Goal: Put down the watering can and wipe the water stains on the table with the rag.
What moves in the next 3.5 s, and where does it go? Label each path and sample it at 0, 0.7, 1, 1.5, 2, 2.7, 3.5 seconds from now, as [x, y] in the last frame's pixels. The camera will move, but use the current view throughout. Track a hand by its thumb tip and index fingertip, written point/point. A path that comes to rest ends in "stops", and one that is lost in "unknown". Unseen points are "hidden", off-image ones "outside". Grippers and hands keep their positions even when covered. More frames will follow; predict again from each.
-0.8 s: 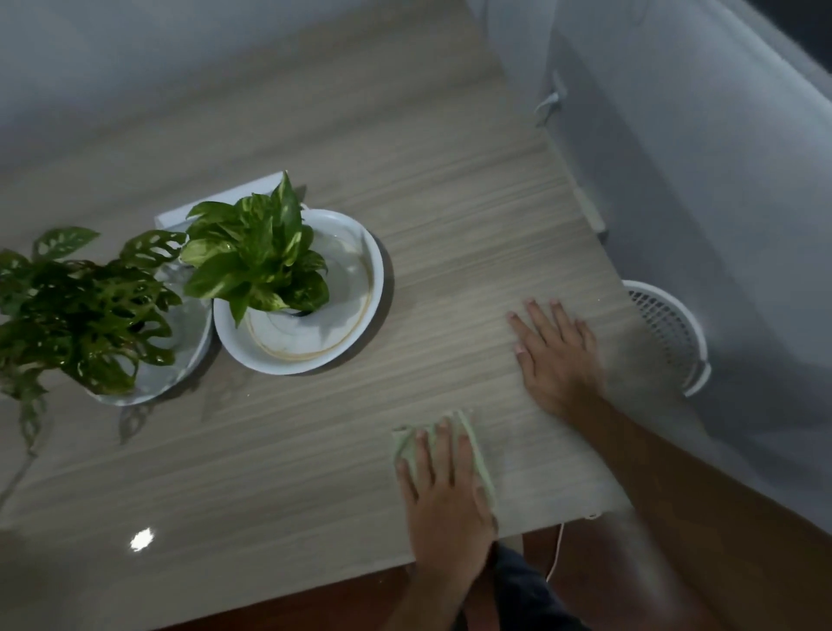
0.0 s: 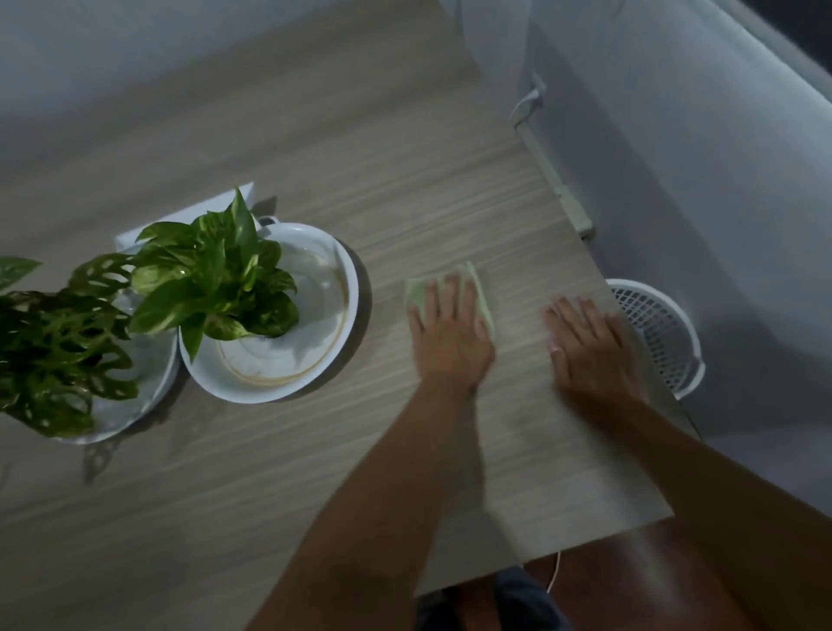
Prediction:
light green folded rag: [450, 310] [388, 444] [426, 433] [291, 461] [260, 493] [338, 507] [156, 568]
left hand: [476, 322]/[463, 285] [412, 458]/[393, 414] [450, 448]/[442, 401] [318, 473]/[307, 437] [286, 497]/[270, 461] [298, 524]/[286, 533] [107, 589]/[91, 608]
right hand: [557, 343]/[552, 309] [557, 345]/[551, 311] [556, 348]/[551, 311] [448, 403]/[445, 364] [448, 403]/[442, 366] [380, 464]/[402, 455] [190, 565]/[194, 536]

